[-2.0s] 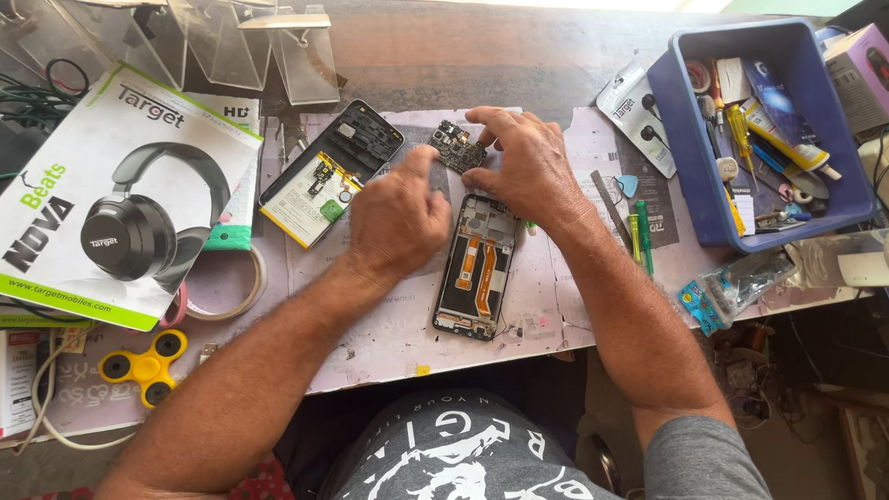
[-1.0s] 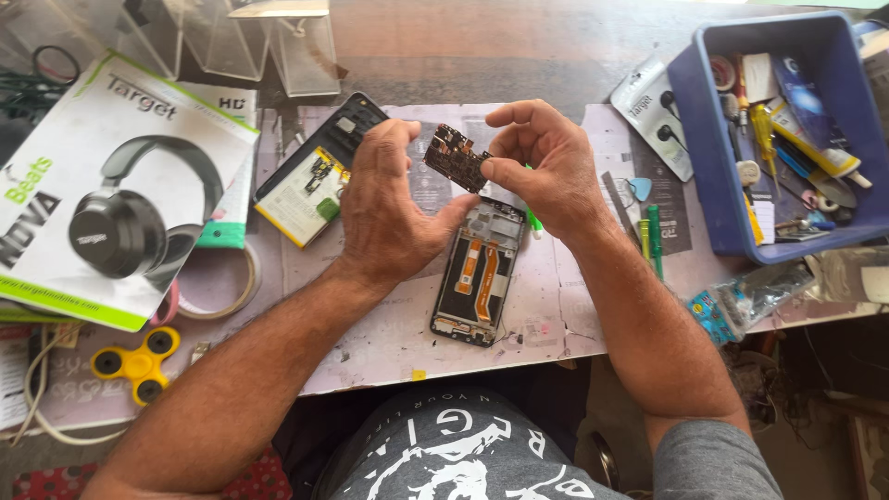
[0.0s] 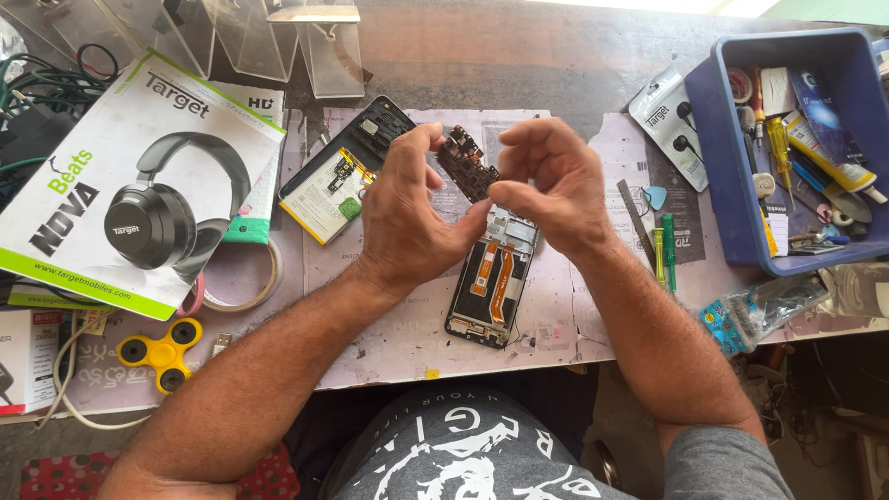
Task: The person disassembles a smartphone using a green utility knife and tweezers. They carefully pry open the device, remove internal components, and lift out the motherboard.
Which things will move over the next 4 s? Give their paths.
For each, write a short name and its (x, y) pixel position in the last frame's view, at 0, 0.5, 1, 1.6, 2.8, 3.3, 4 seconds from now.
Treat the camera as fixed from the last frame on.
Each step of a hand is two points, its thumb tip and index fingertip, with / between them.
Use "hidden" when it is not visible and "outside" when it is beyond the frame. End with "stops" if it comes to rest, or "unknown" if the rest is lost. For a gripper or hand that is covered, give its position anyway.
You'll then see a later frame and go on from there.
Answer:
small dark phone motherboard: (465, 164) (454, 186) (452, 196) (455, 197) (449, 185) (456, 187) (460, 191)
left hand: (486, 203)/(440, 128) (397, 176)/(486, 166) (395, 180)/(473, 176) (396, 182)/(465, 176) (396, 163)/(464, 180) (406, 171)/(467, 186) (416, 178)/(472, 189)
right hand: (503, 184)/(509, 145) (560, 174)/(561, 107) (585, 144)/(548, 122) (580, 142)/(544, 130) (569, 139)/(535, 136) (565, 142)/(534, 138) (560, 143)/(531, 140)

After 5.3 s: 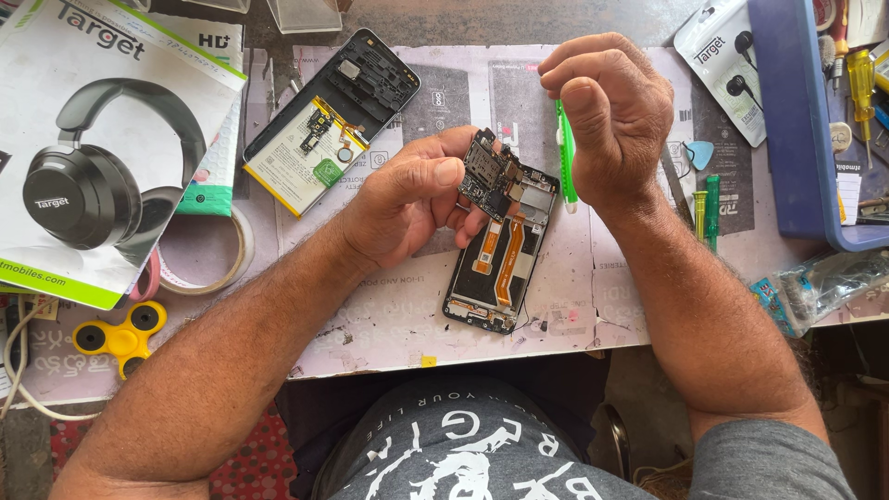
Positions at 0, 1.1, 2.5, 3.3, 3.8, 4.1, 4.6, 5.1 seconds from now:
small dark phone motherboard: (490, 174) (472, 154) (477, 135) (485, 140) stops
left hand: (452, 167)/(504, 174) (425, 157)/(489, 146) (483, 176)/(459, 87) (493, 181)/(468, 85) (496, 182)/(463, 85) stops
right hand: (576, 91)/(551, 89) (563, 97)/(548, 93) (603, 122)/(559, 62) (506, 153)/(514, 113) (521, 140)/(521, 106) (521, 143)/(520, 105) (506, 150)/(512, 113) (499, 152)/(507, 117)

